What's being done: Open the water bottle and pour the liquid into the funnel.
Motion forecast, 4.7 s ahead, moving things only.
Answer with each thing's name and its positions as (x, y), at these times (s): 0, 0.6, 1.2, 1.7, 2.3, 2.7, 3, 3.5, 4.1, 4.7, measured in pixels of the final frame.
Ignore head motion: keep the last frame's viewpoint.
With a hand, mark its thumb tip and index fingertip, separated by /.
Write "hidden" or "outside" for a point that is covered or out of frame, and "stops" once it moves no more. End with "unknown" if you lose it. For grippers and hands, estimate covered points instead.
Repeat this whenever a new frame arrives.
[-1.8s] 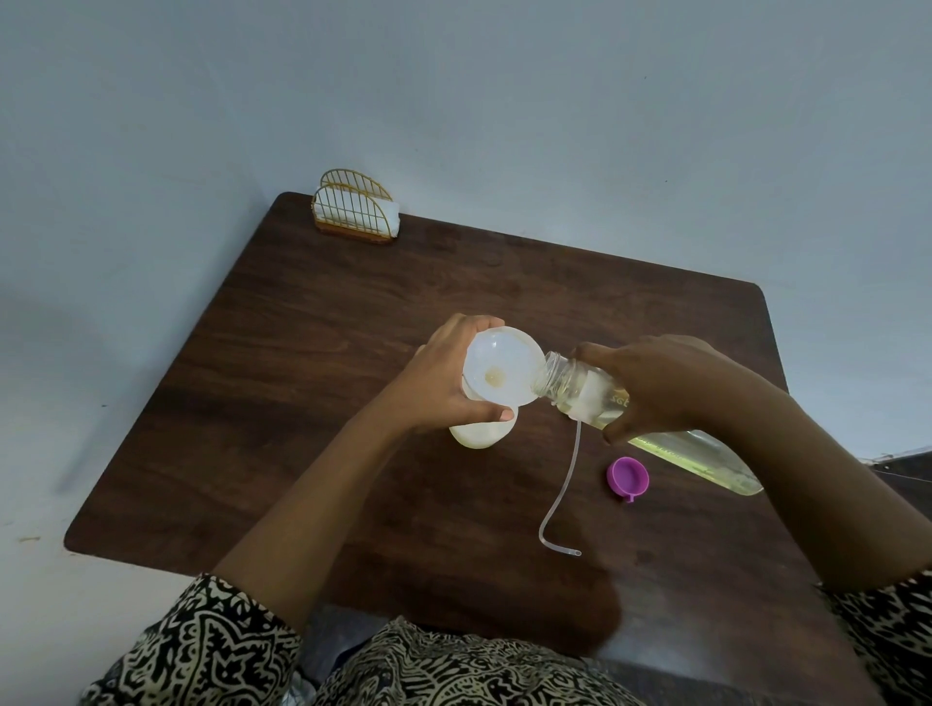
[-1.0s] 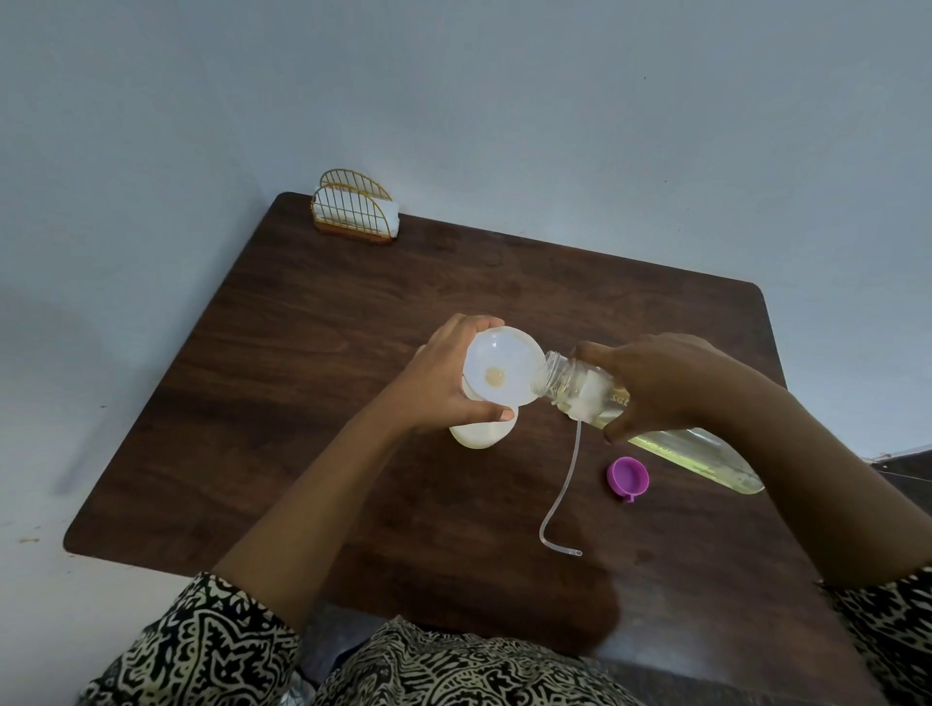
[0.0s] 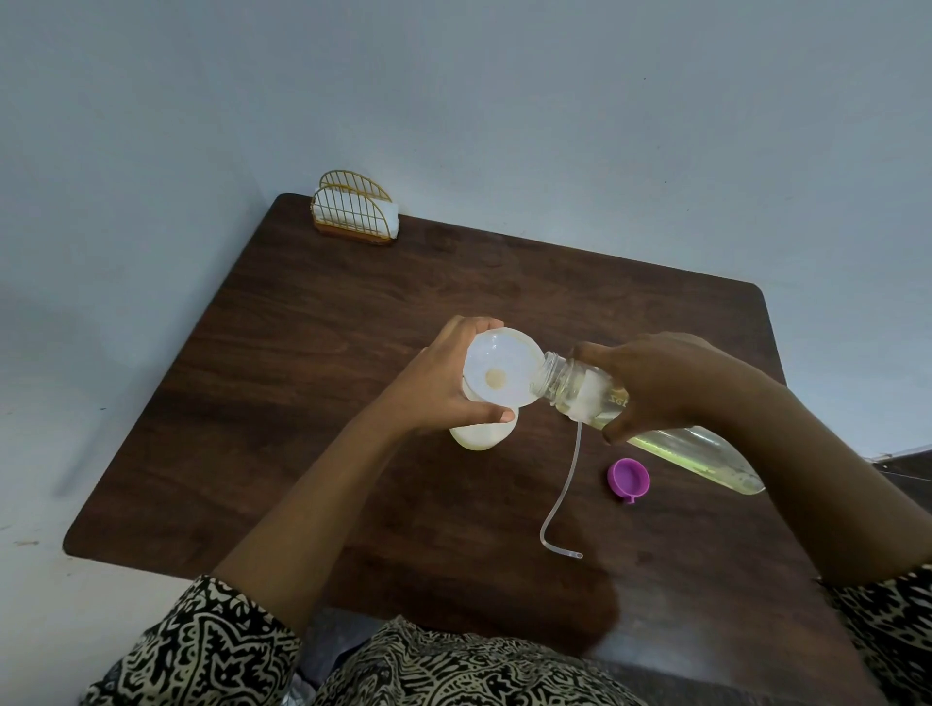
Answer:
clear water bottle: (650, 424) (651, 424) (648, 423) (649, 422) (649, 421) (649, 421) (648, 420) (649, 420) (642, 422) (618, 429)
right hand: (594, 429)/(561, 352) (596, 429)/(564, 354) (591, 430)/(560, 353) (589, 430)/(558, 351) (591, 429)/(558, 353) (589, 428)/(560, 354) (588, 427)/(557, 352) (590, 427)/(558, 349) (587, 428)/(560, 352) (577, 438)/(563, 359)

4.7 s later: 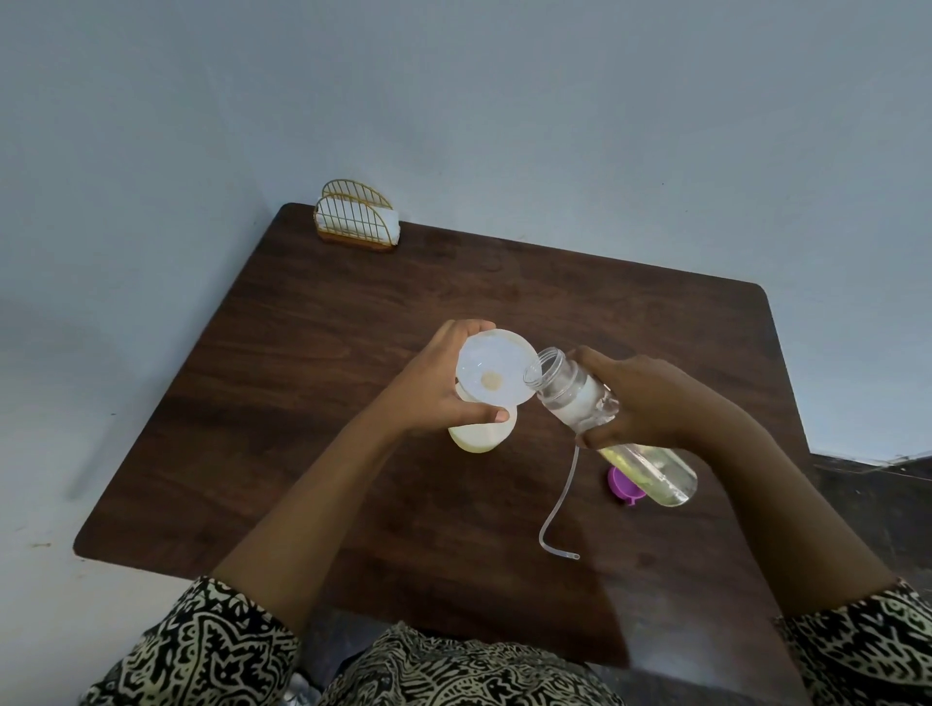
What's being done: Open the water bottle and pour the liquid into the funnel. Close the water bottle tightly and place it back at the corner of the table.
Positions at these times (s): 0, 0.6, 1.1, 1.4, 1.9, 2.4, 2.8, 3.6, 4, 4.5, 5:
clear water bottle: (613, 429) (596, 433) (628, 432) (642, 420) (647, 415) (640, 418) (617, 429) (629, 383) (658, 241) (434, 144) (374, 246)
left hand: (505, 414)/(491, 326) (506, 412)/(491, 326) (506, 411)/(493, 326) (507, 411)/(492, 325) (507, 411)/(493, 325) (505, 411)/(492, 325) (507, 412)/(491, 323) (507, 414)/(490, 313) (516, 402)/(478, 271) (486, 201)/(428, 131) (425, 281)/(367, 205)
right hand: (572, 439)/(559, 361) (565, 446)/(558, 372) (581, 440)/(559, 362) (585, 430)/(555, 355) (588, 427)/(556, 363) (591, 432)/(557, 361) (581, 441)/(560, 363) (603, 398)/(625, 318) (622, 248)/(670, 139) (371, 136)/(434, 30) (574, 359)/(568, 334)

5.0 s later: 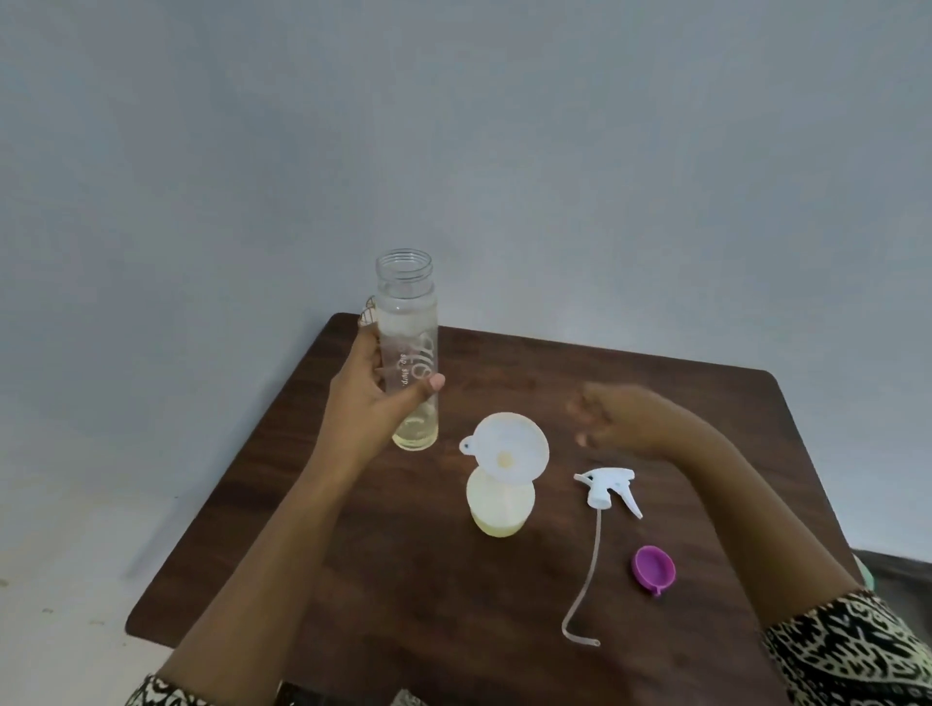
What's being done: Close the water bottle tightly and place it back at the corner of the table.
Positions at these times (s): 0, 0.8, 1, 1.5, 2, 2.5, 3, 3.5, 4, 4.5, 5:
clear water bottle: (409, 352) (430, 386) (424, 383) (413, 378) (413, 377) (410, 390) (407, 377) (411, 378) (421, 378) (425, 362) (437, 293)
purple bottle cap: (654, 568) (630, 477) (571, 332) (406, 269) (411, 293) (408, 310) (405, 296) (411, 300) (426, 301) (422, 284) (422, 220)
left hand: (448, 378)/(405, 322) (464, 413)/(425, 360) (459, 410)/(420, 357) (447, 397)/(411, 342) (446, 394)/(412, 342) (440, 410)/(413, 360) (442, 392)/(407, 346) (441, 395)/(411, 348) (455, 391)/(422, 341) (456, 375)/(425, 329) (472, 294)/(442, 268)
right hand: (580, 442)/(573, 420) (615, 486)/(622, 465) (551, 342)/(556, 308) (413, 289)/(411, 245) (394, 322)/(420, 284) (434, 334)/(381, 302) (378, 256)/(394, 271) (389, 254)/(419, 265) (394, 267)/(420, 283) (397, 307)/(425, 281) (451, 362)/(451, 317)

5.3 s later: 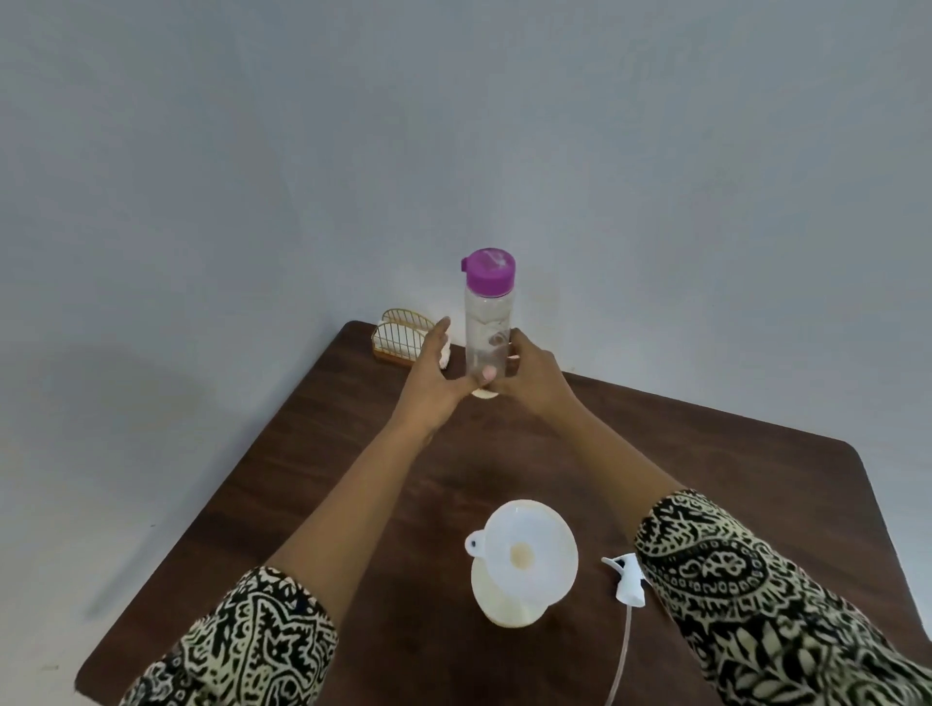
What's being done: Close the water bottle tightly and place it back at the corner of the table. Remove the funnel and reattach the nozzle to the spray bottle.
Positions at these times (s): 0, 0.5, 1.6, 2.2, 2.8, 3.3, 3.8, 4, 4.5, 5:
white plastic funnel: (529, 552) (529, 552) (529, 552) (525, 552) (523, 540) (520, 528) (526, 544) (530, 551) (536, 546) (541, 541)
left hand: (498, 368)/(452, 319) (468, 500)/(437, 443) (451, 482)/(421, 439) (467, 540)/(480, 541) (482, 528)/(484, 517) (470, 526)/(485, 513) (490, 562)/(495, 514) (499, 550)/(497, 523) (540, 630)/(506, 542) (533, 628)/(502, 540)
right hand: (475, 382)/(493, 348) (481, 371)/(496, 344) (544, 401)/(541, 403) (566, 555)/(562, 548) (562, 511)/(549, 505) (588, 489)/(577, 495) (529, 599)/(515, 629) (539, 597)/(535, 625) (582, 575)/(577, 607) (583, 567)/(577, 599)

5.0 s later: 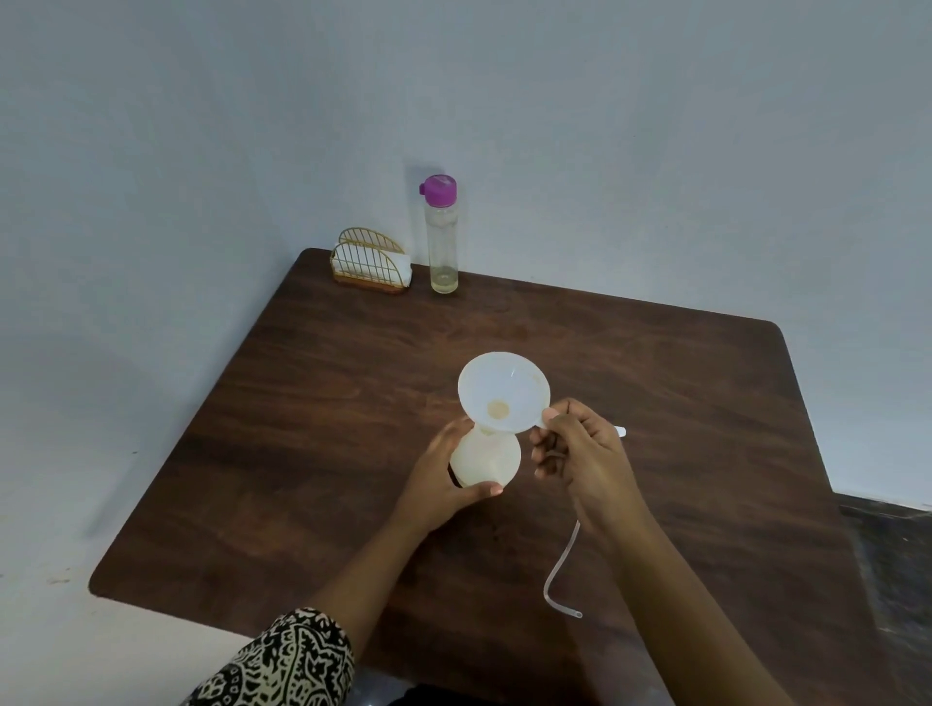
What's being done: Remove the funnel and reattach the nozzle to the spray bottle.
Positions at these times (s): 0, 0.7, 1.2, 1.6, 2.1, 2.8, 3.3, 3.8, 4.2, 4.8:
white plastic funnel: (504, 392) (517, 343) (519, 341) (526, 291) (497, 278) (499, 286) stops
white spray nozzle with tube: (620, 432) (620, 432) (620, 432) (620, 432) (620, 432) (620, 432) (596, 438) (686, 344) (672, 300) (593, 305)
left hand: (505, 483)/(473, 421) (483, 332)/(489, 326) (479, 335)/(489, 325) (502, 424)/(481, 372) (506, 475)/(488, 410) (505, 477)/(484, 418) stops
right hand: (542, 412)/(537, 433) (550, 372)/(544, 387) (539, 346)/(504, 363) (545, 282)/(548, 285) (493, 262)/(495, 257) (539, 304)/(547, 290) (566, 457)/(590, 434) (681, 339)/(673, 339) (678, 295)/(672, 290) (599, 323)/(610, 296)

